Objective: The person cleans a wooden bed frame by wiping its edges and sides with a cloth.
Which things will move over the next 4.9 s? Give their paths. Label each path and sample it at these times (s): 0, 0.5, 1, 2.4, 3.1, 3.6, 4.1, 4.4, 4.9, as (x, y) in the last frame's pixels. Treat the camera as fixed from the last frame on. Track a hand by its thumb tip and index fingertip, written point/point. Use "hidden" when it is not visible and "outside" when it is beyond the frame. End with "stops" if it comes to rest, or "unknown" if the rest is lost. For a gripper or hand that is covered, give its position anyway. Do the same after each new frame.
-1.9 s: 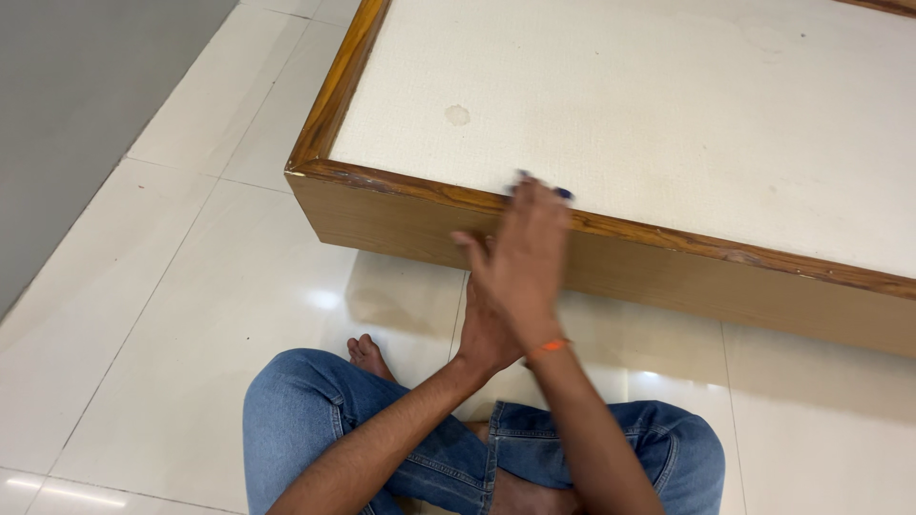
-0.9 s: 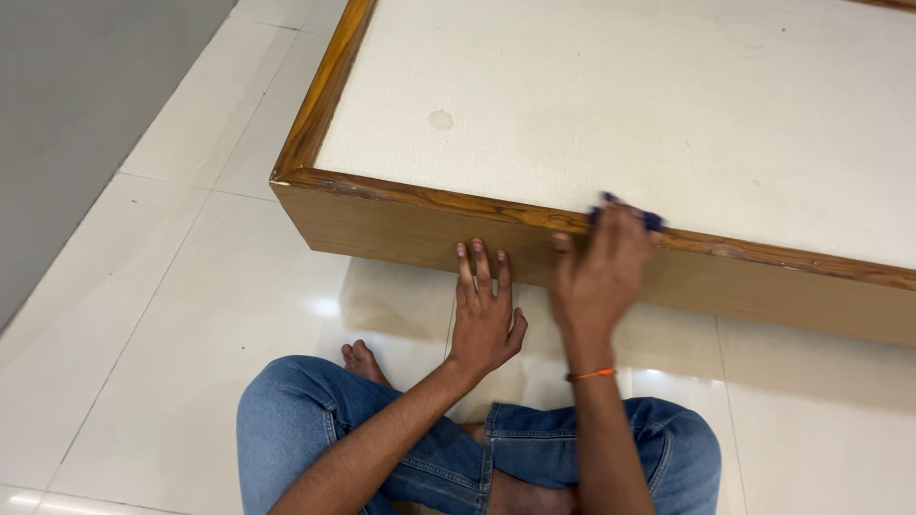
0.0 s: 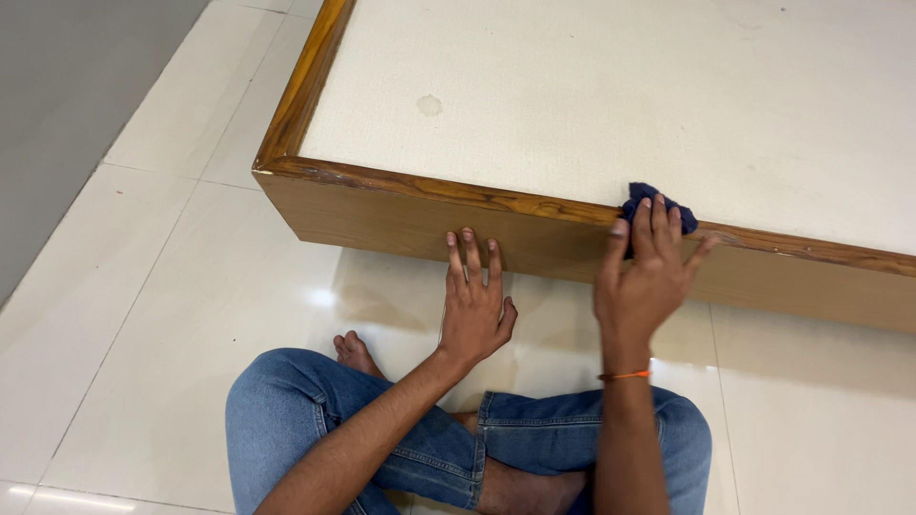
dark blue cloth: (655, 213) (445, 174) (586, 203) (640, 207) (443, 184) (615, 210) (563, 202) (459, 189) (630, 213)
left hand: (506, 299)/(488, 243) (517, 302)/(499, 245) (511, 298)/(496, 243) (508, 299)/(491, 244) (537, 317)/(512, 257) (514, 301)/(500, 245) (522, 306)/(504, 251) (530, 320)/(512, 261) (509, 299)/(494, 242)
right hand: (621, 220)/(643, 204) (382, 202)/(437, 172) (569, 226)/(576, 194) (615, 222)/(611, 203) (416, 220)/(422, 180) (593, 226)/(597, 215) (472, 214)/(537, 195) (428, 230)/(432, 191) (620, 232)/(614, 219)

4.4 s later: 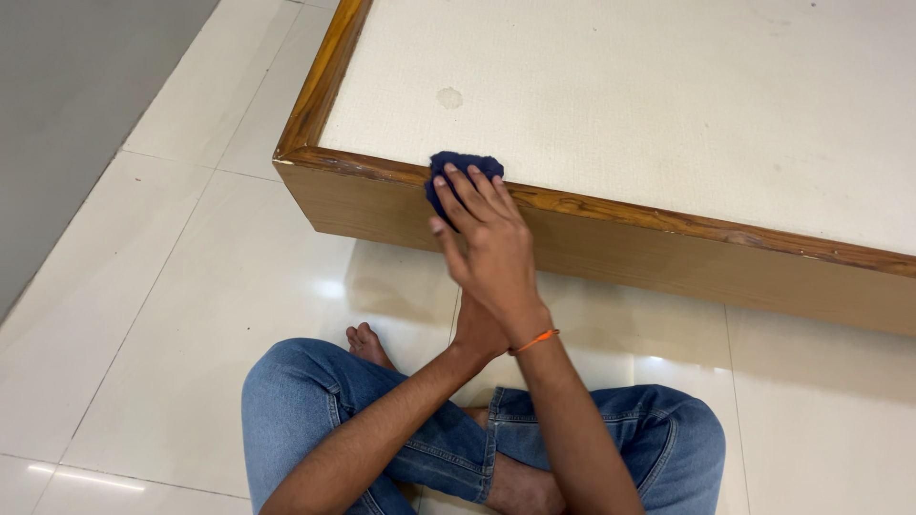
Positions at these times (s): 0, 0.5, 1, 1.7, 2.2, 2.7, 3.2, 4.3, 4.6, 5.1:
dark blue cloth: (464, 179) (637, 205) (502, 175) (572, 194) (450, 207) (633, 193) (623, 200) (705, 255) (903, 269) (737, 227)
left hand: (535, 313)/(517, 253) (514, 291)/(499, 234) (519, 306)/(506, 266) (517, 291)/(501, 234) (541, 304)/(517, 243) (524, 314)/(524, 259) (533, 306)/(532, 263) (657, 308)/(674, 246) (645, 278)/(652, 238) (676, 271)/(672, 225)
right hand: (432, 220)/(437, 181) (626, 223)/(621, 210) (447, 196)/(479, 175) (562, 227)/(550, 213) (456, 237)/(441, 219) (613, 214)/(621, 204) (638, 220)/(635, 199) (734, 283)/(727, 240) outside (693, 220)/(698, 208)

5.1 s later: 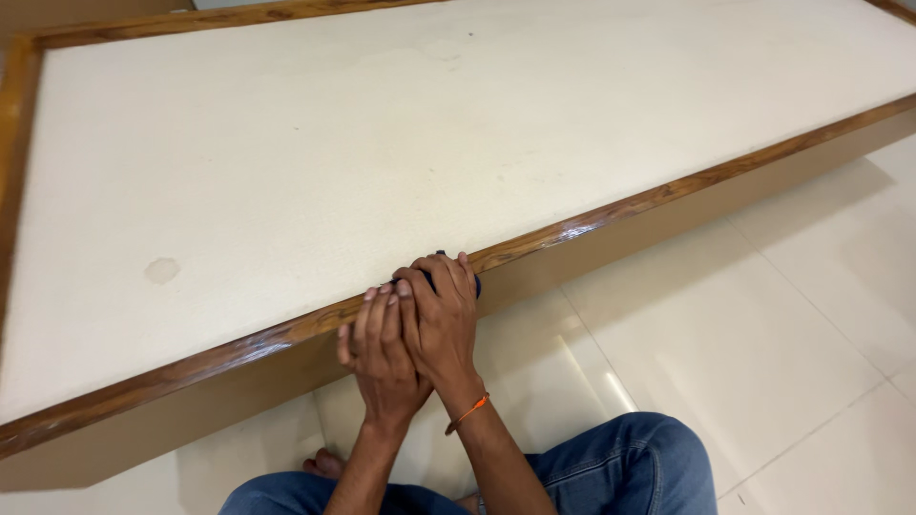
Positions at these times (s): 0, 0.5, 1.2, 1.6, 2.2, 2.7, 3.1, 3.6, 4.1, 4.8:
dark blue cloth: (444, 275) (626, 209) (408, 274) (646, 195) (419, 268) (622, 214) (519, 240) (427, 270) (519, 243) (613, 216)
left hand: (428, 326)/(394, 294) (401, 323)/(377, 281) (399, 322)/(381, 281) (405, 324)/(380, 282) (407, 316)/(381, 282) (407, 323)/(382, 283) stops
right hand: (404, 285)/(405, 272) (643, 204)/(631, 204) (403, 292)/(407, 261) (648, 200)/(648, 192) (395, 293)/(423, 261) (632, 214)/(622, 213) (521, 241)/(525, 246) (441, 284)/(431, 252) (410, 233)/(425, 241) (584, 215)/(573, 197)

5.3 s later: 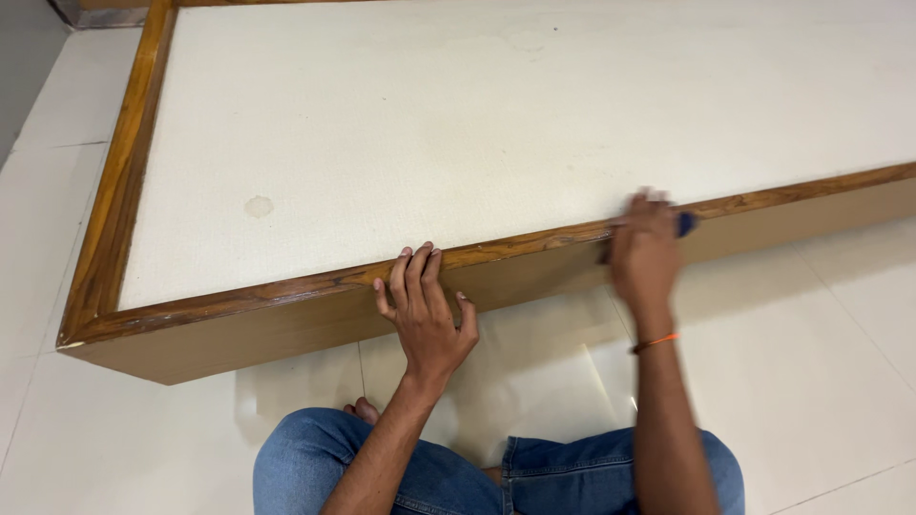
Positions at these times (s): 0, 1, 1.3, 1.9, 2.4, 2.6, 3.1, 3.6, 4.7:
dark blue cloth: (661, 229) (694, 204) (614, 214) (505, 236) (685, 213) (592, 227) (477, 241) (608, 216) (605, 210)
left hand: (458, 296)/(435, 252) (453, 295)/(432, 254) (493, 335)/(492, 336) (499, 405)/(492, 385) (518, 412)/(513, 387) (519, 411)/(512, 389) (497, 411)/(491, 389) (508, 417)/(503, 393) (505, 416)/(500, 392)
right hand: (622, 220)/(636, 195) (657, 190)/(643, 182) (567, 216)/(564, 199) (448, 248)/(445, 215) (624, 201)/(639, 185) (519, 223)/(553, 189) (398, 270)/(415, 210) (542, 212)/(570, 185) (543, 207)/(543, 193)

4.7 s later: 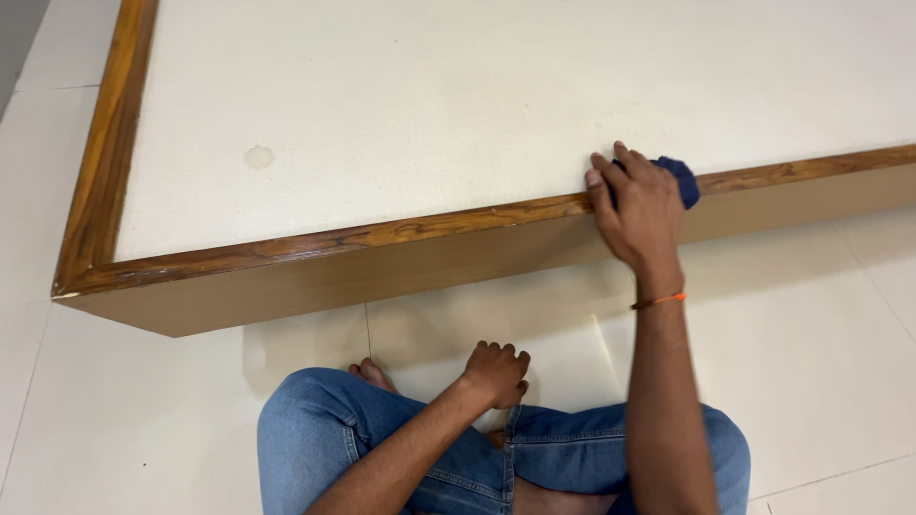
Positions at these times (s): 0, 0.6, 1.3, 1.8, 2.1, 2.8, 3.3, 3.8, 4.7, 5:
dark blue cloth: (661, 182) (405, 210) (569, 195) (445, 210) (637, 190) (412, 205) (623, 193) (435, 205) (568, 195) (415, 200)
left hand: (522, 386)/(518, 363) (512, 379)/(510, 358) (518, 379)/(511, 363) (517, 372)/(513, 349) (518, 375)/(511, 357) (511, 367)/(511, 351) (509, 374)/(502, 357) (514, 372)/(513, 356) (512, 378)/(507, 359) (515, 367)/(514, 349)
right hand: (591, 173)/(592, 158) (331, 245)/(326, 200) (504, 206)/(509, 174) (379, 239)/(371, 197) (585, 188)/(580, 165) (344, 224)/(347, 191) (566, 191)/(573, 157) (344, 240)/(380, 179) (490, 202)/(545, 150) (315, 241)/(385, 163)

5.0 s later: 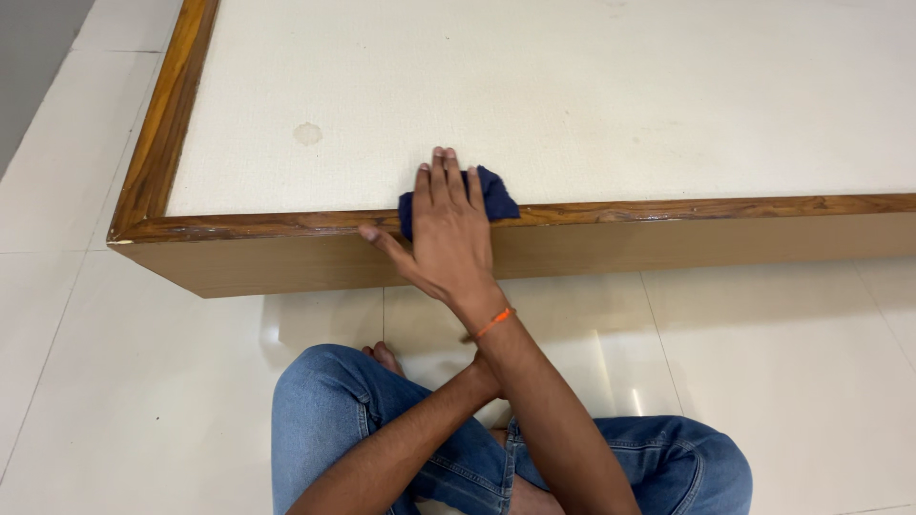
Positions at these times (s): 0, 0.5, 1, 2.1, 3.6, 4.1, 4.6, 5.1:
dark blue cloth: (461, 200) (636, 202) (519, 213) (583, 208) (486, 225) (655, 240) (525, 247) (507, 274)
left hand: (532, 374)/(531, 356) (526, 381)/(517, 363) (530, 379)/(526, 363) (526, 381)/(521, 367) (477, 295)/(513, 285) (496, 297)/(536, 303) (500, 306)/(541, 317) (483, 291)/(510, 290)
right hand: (365, 231)/(435, 163) (562, 202)/(614, 153) (427, 245)/(504, 167) (505, 210)/(577, 157) (445, 251)/(460, 224) (628, 239)/(682, 231) (518, 263)/(509, 253) (499, 293)/(494, 282)

